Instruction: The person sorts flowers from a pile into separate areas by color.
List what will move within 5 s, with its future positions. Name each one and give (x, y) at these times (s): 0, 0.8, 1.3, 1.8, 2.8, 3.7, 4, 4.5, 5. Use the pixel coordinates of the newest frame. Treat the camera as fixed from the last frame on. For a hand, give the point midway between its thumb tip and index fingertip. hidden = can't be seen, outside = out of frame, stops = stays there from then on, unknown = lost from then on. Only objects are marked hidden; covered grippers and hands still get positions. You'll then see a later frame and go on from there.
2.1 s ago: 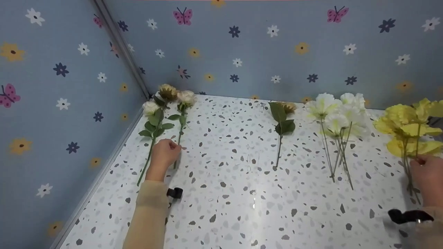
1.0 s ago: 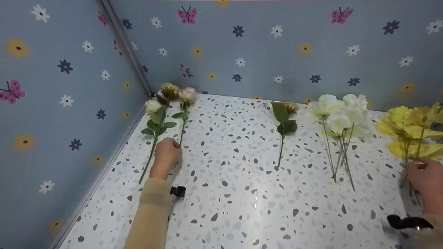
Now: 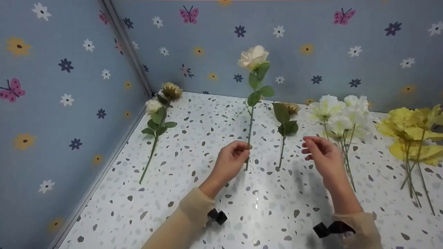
cream rose with leafy stem: (253, 97) (286, 116) (289, 119) (280, 118) (249, 123) stops
tan sunflower with leafy stem: (166, 104) (166, 104) (166, 104) (166, 104) (166, 104) (169, 108) (162, 94) (200, 77) (283, 103)
left hand: (246, 147) (268, 167) (269, 171) (256, 162) (147, 146) (153, 138) (163, 132) (213, 134) (260, 165)
right hand: (301, 136) (270, 148) (273, 147) (264, 144) (240, 147) (240, 151) (239, 148) (270, 141) (276, 145)

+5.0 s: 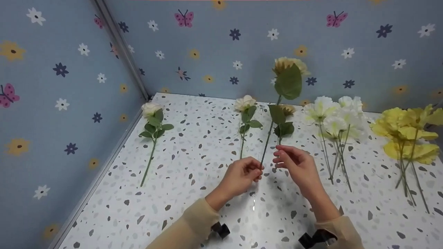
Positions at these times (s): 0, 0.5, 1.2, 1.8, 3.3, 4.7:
tan sunflower with leafy stem: (278, 105) (282, 114) (286, 114) (287, 114) (281, 122) (278, 125)
cream rose with leafy stem: (154, 134) (154, 134) (154, 134) (154, 134) (157, 133) (172, 125)
left hand: (256, 167) (263, 174) (267, 177) (265, 175) (151, 152) (167, 138)

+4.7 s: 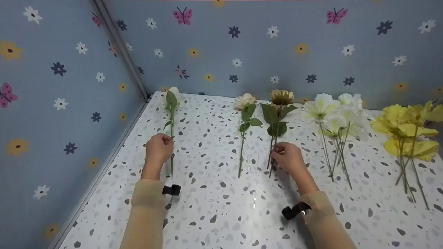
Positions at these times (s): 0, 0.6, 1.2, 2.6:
cream rose with leafy stem: (172, 124) (202, 105) (251, 110) hidden
left hand: (166, 137) (199, 129) (244, 144) unknown

